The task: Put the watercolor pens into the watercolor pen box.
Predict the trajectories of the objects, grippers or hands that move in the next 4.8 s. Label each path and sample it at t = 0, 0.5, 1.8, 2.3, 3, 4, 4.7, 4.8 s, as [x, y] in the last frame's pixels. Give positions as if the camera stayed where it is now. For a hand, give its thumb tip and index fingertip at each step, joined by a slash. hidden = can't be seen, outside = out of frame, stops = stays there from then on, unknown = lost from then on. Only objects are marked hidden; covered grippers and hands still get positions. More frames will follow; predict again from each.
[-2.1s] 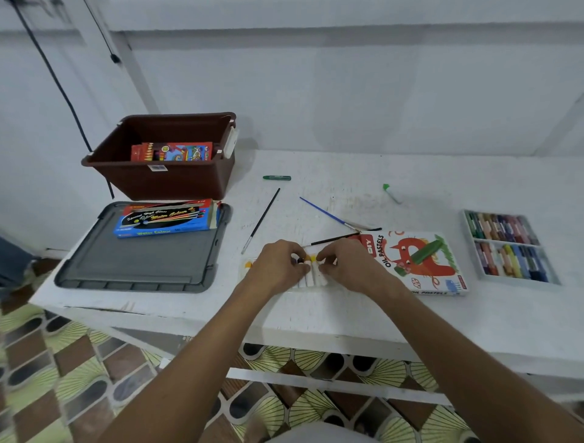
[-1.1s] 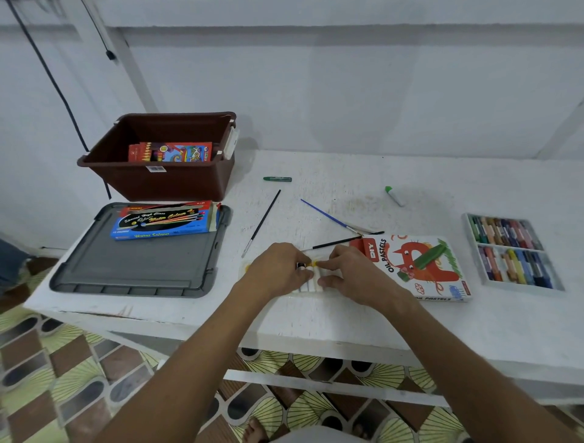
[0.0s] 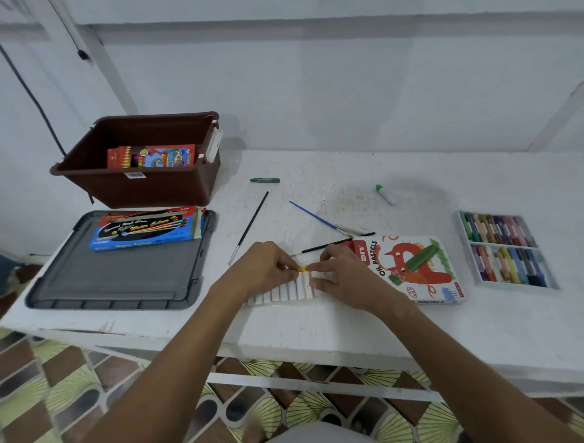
green-capped watercolor tube: [383, 194] [383, 194] [385, 193] [338, 247] [323, 280] hidden hidden hidden
white-capped watercolor tube: [349, 230] [349, 230] [356, 219] [315, 252] [316, 284] hidden hidden hidden
left hand: [298, 271]/[304, 269] [306, 275]/[300, 276] [350, 220]/[348, 216] [309, 249]/[318, 246] [311, 274]/[320, 264] [168, 249]/[165, 228] [122, 260]/[117, 215] [129, 263]/[121, 232]
right hand: [309, 280]/[304, 263] [307, 286]/[304, 264] [386, 196]/[386, 186] [334, 260]/[327, 239] [330, 275]/[324, 261] [211, 243]/[207, 226] [198, 232]/[197, 222] [193, 230]/[195, 217]

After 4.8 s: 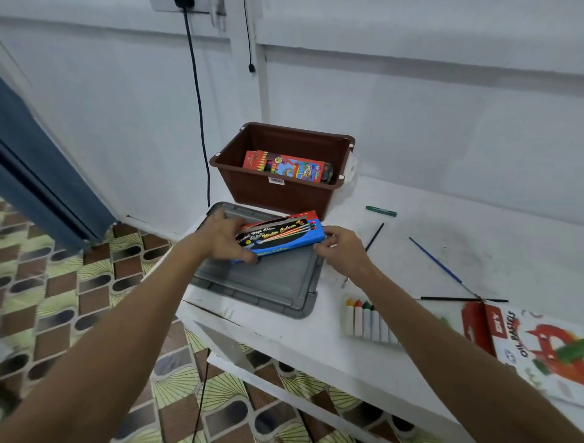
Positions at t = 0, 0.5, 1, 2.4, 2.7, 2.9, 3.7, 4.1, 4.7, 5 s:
blue and red watercolor box: [278, 234] [356, 245] [477, 267] [512, 334] [493, 333] [484, 331] [465, 318] [439, 324] stops
clear tray of watercolor tubes: [383, 323] [383, 323] [393, 321] [379, 299] [369, 298] [364, 298] [347, 303] [351, 312] [358, 316] [363, 311]
left hand: [260, 260]/[249, 228] [356, 290]/[322, 252] [450, 344]/[443, 276] [390, 324]/[400, 279] [379, 320]/[388, 276] [375, 317]/[380, 277] [364, 336]/[364, 284] [381, 344]/[385, 279] [376, 349]/[380, 284] [402, 349]/[392, 281]
right hand: [318, 245]/[319, 232] [376, 256]/[394, 252] [445, 263]/[497, 239] [518, 367]/[487, 287] [500, 369]/[465, 288] [492, 368]/[456, 290] [454, 342]/[431, 278] [430, 350]/[408, 288] [434, 356]/[418, 289] [432, 352]/[417, 288]

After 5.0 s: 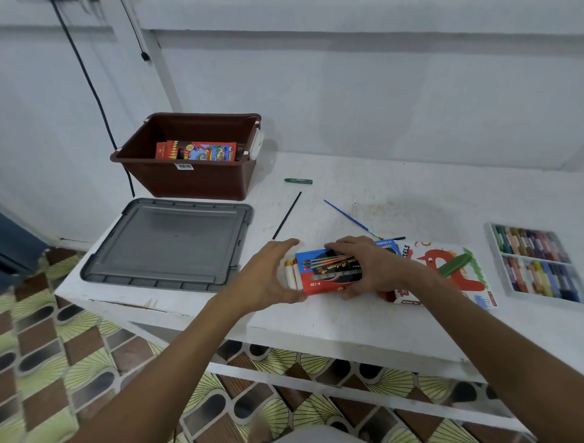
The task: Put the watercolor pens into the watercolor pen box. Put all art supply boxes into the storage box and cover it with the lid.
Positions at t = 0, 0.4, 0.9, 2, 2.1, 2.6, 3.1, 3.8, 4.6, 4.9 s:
blue and red watercolor box: [347, 268] [348, 260] [334, 250] [311, 251] [316, 250] [304, 236] [235, 159] [167, 123] [152, 140] [152, 144]
red colored pencil box: [196, 152] [196, 152] [196, 152] [196, 152] [196, 152] [196, 152] [196, 152] [196, 152] [208, 163] [210, 165]
left hand: [309, 294]/[298, 239] [285, 262]/[287, 258] [267, 243]/[269, 244] [263, 220]/[263, 230] [272, 212]/[268, 226] [266, 202]/[263, 210] [190, 128]/[192, 131] [138, 109]/[137, 103] [125, 122]/[127, 117] [125, 126]/[130, 120]
right hand: [339, 292]/[324, 241] [333, 285]/[326, 233] [318, 275]/[318, 220] [286, 273]/[300, 208] [288, 271]/[304, 206] [281, 263]/[292, 198] [217, 180]/[213, 117] [178, 144]/[175, 98] [214, 148]/[215, 140] [211, 146]/[217, 147]

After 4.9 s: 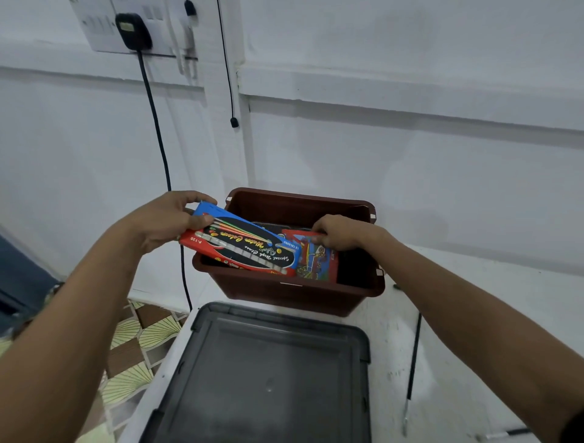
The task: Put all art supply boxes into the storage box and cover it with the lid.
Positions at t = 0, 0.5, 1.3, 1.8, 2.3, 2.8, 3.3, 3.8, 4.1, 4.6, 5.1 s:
blue and red watercolor box: [242, 240] [262, 244] [249, 264] hidden hidden hidden hidden hidden hidden hidden hidden
red colored pencil box: [297, 257] [322, 213] [307, 237] [293, 254] [296, 253] [292, 245] stops
green oil pastel: [407, 288] [407, 288] [407, 288] [407, 288] [407, 288] [407, 288] [414, 290] [411, 288] [438, 303] outside outside
left hand: [214, 218]/[217, 207] [232, 226]/[235, 214] [268, 260]/[259, 238] [266, 242]/[245, 228] [271, 259]/[258, 236] [424, 261]/[418, 242] [436, 310]/[426, 287] [430, 303]/[427, 291] [455, 312]/[455, 304] outside outside
right hand: [308, 239]/[310, 237] [352, 190]/[350, 195] [333, 209]/[328, 213] [316, 237]/[314, 229] [322, 260]/[317, 232] [468, 301]/[461, 274] [564, 378]/[555, 349] outside outside outside outside

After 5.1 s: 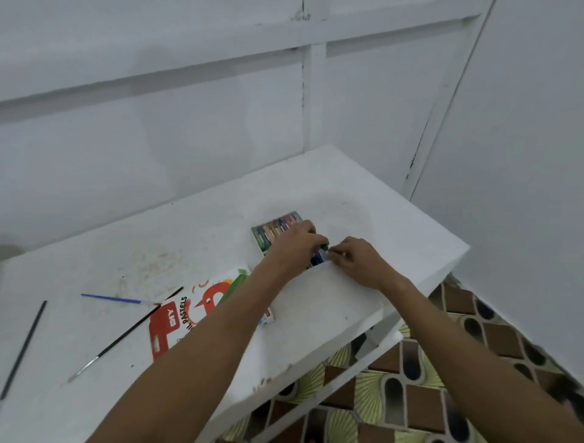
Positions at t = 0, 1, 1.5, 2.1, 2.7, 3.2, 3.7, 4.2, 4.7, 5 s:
white tray of oil pastels: [289, 240] [287, 243] [291, 246] [258, 247] [135, 310] [94, 397] [105, 392] [104, 390] [118, 370] [107, 378]
left hand: [313, 245]/[325, 239] [305, 258]/[320, 247] [256, 296]/[238, 247] [200, 329]/[171, 286] [132, 358]/[97, 269] outside/[62, 354] [99, 441]/[92, 339] outside/[99, 341] [94, 438]/[109, 330] [82, 442]/[104, 337]
right hand: [332, 253]/[327, 256] [322, 257]/[325, 252] [294, 250]/[314, 227] [237, 269]/[258, 216] [127, 360]/[91, 276] [126, 409]/[81, 325] [177, 396]/[141, 311] [172, 377]/[138, 296] [161, 391]/[127, 294] [158, 391]/[128, 294]

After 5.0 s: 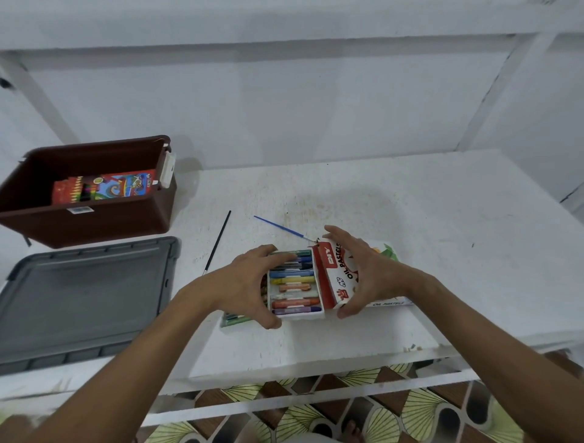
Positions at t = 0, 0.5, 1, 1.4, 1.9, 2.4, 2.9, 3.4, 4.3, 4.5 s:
white tray of oil pastels: [271, 287] [282, 298] [291, 293] [293, 292] [294, 292] [300, 285] hidden hidden hidden hidden
white and red oil pastels box: [362, 275] [358, 286] [358, 282] [350, 279] [344, 281] [339, 281] [338, 279] [342, 279] [283, 252] [216, 217]
left hand: [282, 324]/[297, 254] [294, 337]/[304, 266] [310, 328]/[308, 254] [322, 322]/[310, 249] [293, 340]/[270, 268] [326, 320]/[311, 252] [311, 295]/[305, 258] [314, 291]/[306, 266] [255, 263]/[231, 246] [180, 230]/[156, 217]
right hand: [337, 314]/[325, 228] [331, 333]/[311, 251] [325, 326]/[311, 250] [342, 319]/[331, 251] [360, 312]/[359, 241] [351, 310]/[358, 242] [354, 313]/[358, 239] [363, 311]/[360, 240] [314, 240]/[321, 214] [251, 230]/[255, 186]

